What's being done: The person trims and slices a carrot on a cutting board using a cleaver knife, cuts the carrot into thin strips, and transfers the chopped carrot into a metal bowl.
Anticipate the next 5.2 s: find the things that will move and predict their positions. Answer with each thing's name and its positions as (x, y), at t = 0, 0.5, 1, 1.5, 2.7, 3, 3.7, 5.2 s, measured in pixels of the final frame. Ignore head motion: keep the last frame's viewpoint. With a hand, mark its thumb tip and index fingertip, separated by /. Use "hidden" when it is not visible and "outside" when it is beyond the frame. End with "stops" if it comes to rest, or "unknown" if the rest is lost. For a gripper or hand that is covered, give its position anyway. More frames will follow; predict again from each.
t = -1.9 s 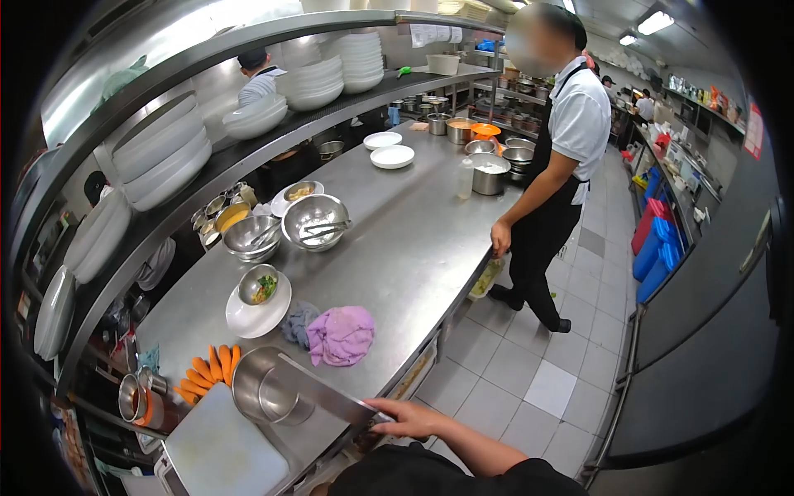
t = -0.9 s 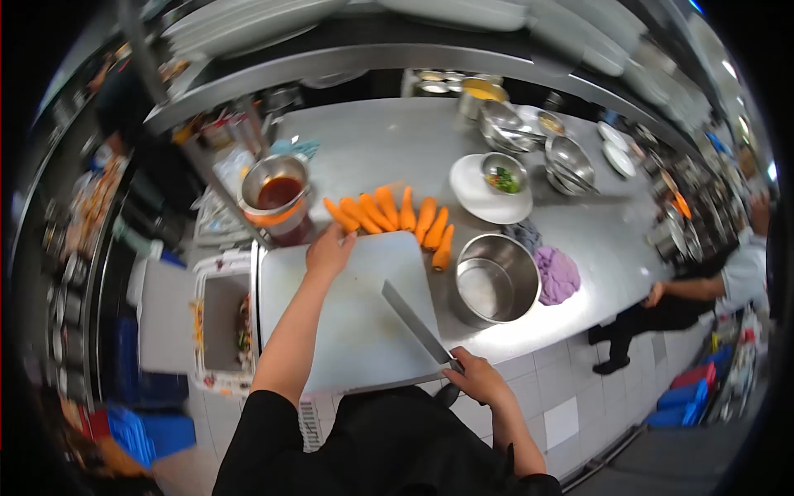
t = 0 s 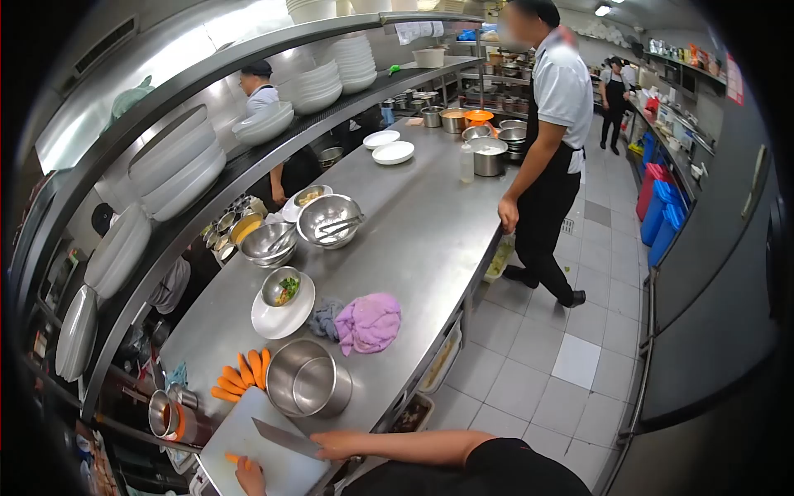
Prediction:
steel cleaver knife: (288, 439) (286, 443) (270, 457) (255, 472) (260, 474) (252, 460) (266, 435) (260, 447)
peeled carrot: (241, 461) (252, 476) (249, 478) (249, 476) (243, 493) (241, 491) hidden (239, 479)
left hand: (250, 458)/(241, 452) (260, 474)/(249, 473) (256, 479)/(242, 469) (255, 478)/(242, 469) outside outside/(231, 490) (247, 449)/(246, 442) (233, 486)/(226, 472)
right hand: (318, 452)/(314, 440) (323, 455)/(319, 444) (308, 475)/(309, 465) (290, 489)/(290, 481) (290, 489)/(291, 478) (285, 480)/(291, 470) (299, 462)/(309, 457) (292, 464)/(294, 454)

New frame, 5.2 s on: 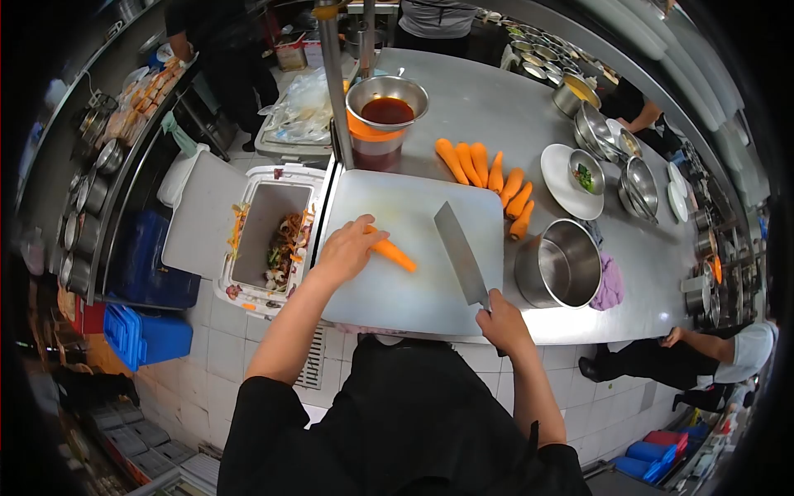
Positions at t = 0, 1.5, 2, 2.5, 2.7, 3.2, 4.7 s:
steel cleaver knife: (462, 255) (397, 245) (401, 244) (395, 241) (395, 241) (395, 238) (385, 232)
right hand: (482, 309)/(490, 301) (431, 290)/(437, 285) (434, 292)/(443, 287) (426, 285)/(432, 279) (426, 289)/(434, 283) (424, 286)/(432, 281) (410, 275)/(417, 271)

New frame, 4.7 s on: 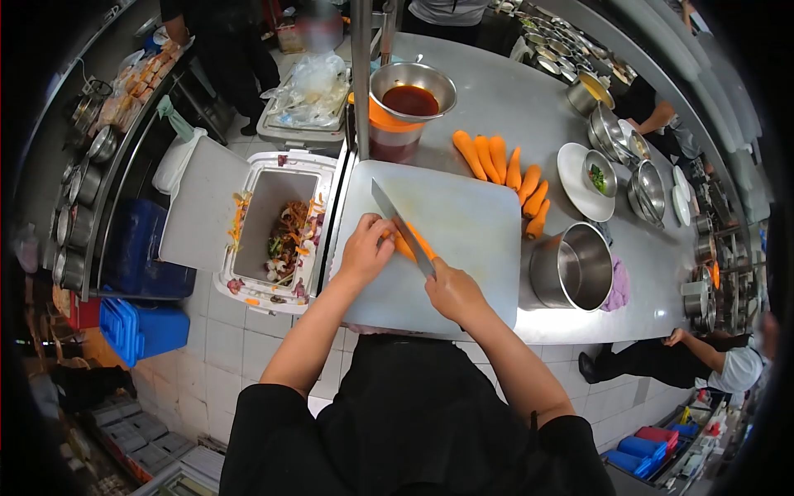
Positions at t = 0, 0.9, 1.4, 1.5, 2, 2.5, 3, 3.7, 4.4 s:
steel cleaver knife: (404, 229) (401, 225) (399, 225) (400, 225) (402, 227) (400, 216) (393, 223) (405, 217) (443, 221)
right hand: (431, 276)/(437, 271) (429, 272)/(435, 266) (424, 270)/(431, 266) (425, 268)/(432, 266) (430, 278)/(439, 273) (426, 269)/(435, 264) (420, 269)/(426, 265) (430, 268)/(437, 262) (460, 268)/(470, 270)

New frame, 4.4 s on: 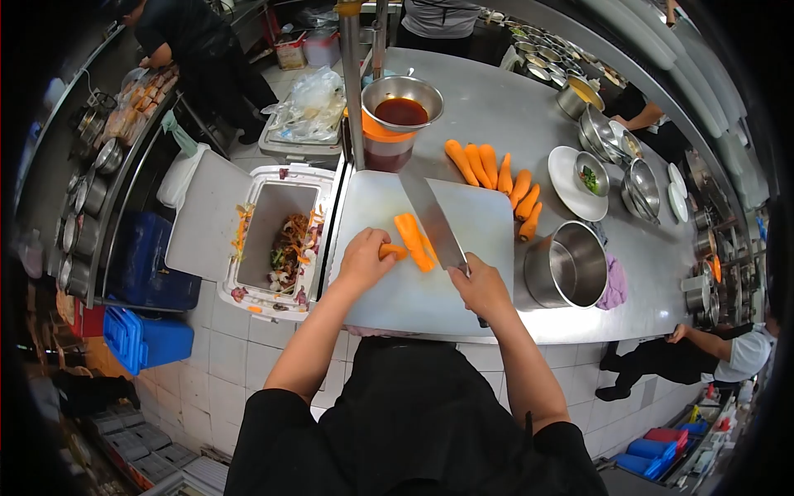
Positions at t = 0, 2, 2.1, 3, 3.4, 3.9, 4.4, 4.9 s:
steel cleaver knife: (434, 224) (455, 233) (455, 232) (439, 236) (400, 255) (397, 256) (398, 250) (398, 258)
left hand: (393, 253)/(386, 238) (412, 259)/(422, 243) (408, 249)/(414, 231) (374, 250)/(367, 243) stops
right hand: (452, 268)/(462, 271) (470, 278)/(477, 277) (470, 277)/(477, 276) (454, 288)/(462, 287) (424, 297)/(434, 295) (423, 298)/(434, 297) stops

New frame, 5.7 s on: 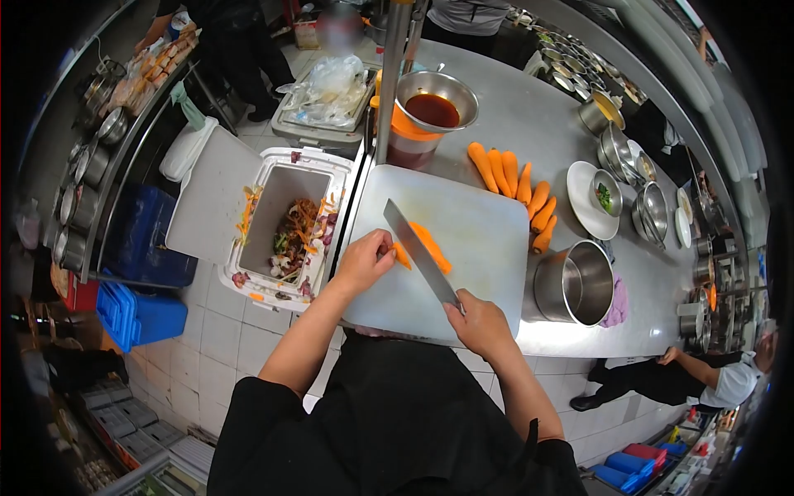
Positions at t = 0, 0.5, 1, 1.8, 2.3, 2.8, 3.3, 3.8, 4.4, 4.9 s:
steel cleaver knife: (423, 255) (420, 260) (405, 249) (407, 247) (402, 249) (406, 250) (418, 230) (487, 256) stops
peeled carrot: (423, 249) (423, 248) (422, 248) (424, 247) (422, 247) (424, 247) (408, 253) (424, 246) stops
left hand: (392, 251)/(386, 243) (392, 251)/(386, 243) (392, 252)/(387, 245) (390, 249)/(386, 243) (389, 249)/(386, 245) (389, 249)/(385, 245) (394, 249)/(388, 245) (421, 275)/(428, 256) (412, 247)/(411, 219) (418, 253)/(415, 220)
right hand: (449, 303)/(459, 305) (448, 309)/(459, 311) (432, 293)/(440, 293) (434, 292)/(442, 293) (428, 292)/(436, 292) (435, 298)/(444, 297) (438, 285)/(445, 283) (484, 302)/(487, 308) stops

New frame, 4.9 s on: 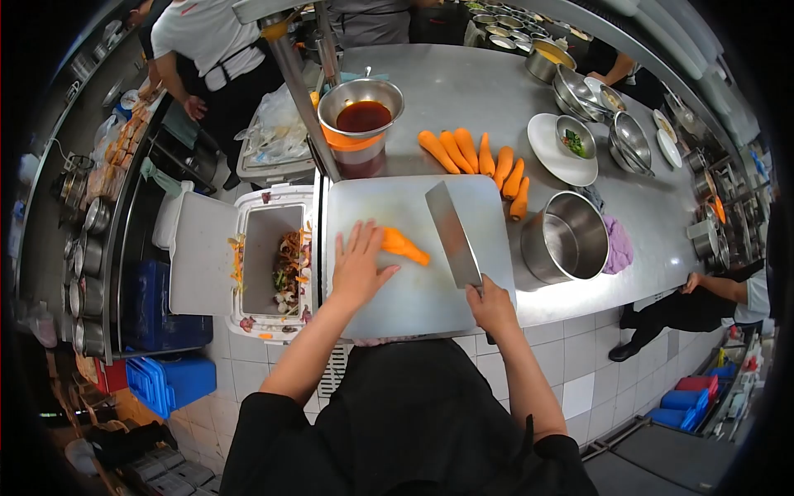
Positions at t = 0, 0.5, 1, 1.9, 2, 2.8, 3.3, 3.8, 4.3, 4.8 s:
steel cleaver knife: (454, 239) (427, 254) (430, 264) (385, 229) (389, 225) (416, 216) (434, 211) (333, 285) stops
peeled carrot: (398, 244) (407, 253) (401, 255) (406, 254) (405, 254) (387, 257) (376, 259) stops
flour-coated shallow metal bowl: hidden hidden (465, 109) (465, 109) (465, 109) (468, 109) (469, 105) (227, 358) (191, 358) (84, 355)
left hand: (390, 256)/(378, 226) (401, 259)/(411, 236) (393, 263)/(397, 245) (389, 260)/(391, 251) (392, 257)/(392, 248) (447, 110)/(449, 116) (413, 104)/(416, 110) (217, 385)/(223, 387) (191, 383)/(196, 382) (92, 375)/(94, 371)
right hand: (468, 284)/(475, 287) (452, 295)/(464, 291) (454, 293)/(467, 290) (425, 264)/(435, 262) (428, 263)/(437, 260) (432, 264)/(436, 260) (465, 267)/(448, 241) (367, 294)/(361, 275) (227, 333)/(225, 328) (149, 303)/(149, 301)

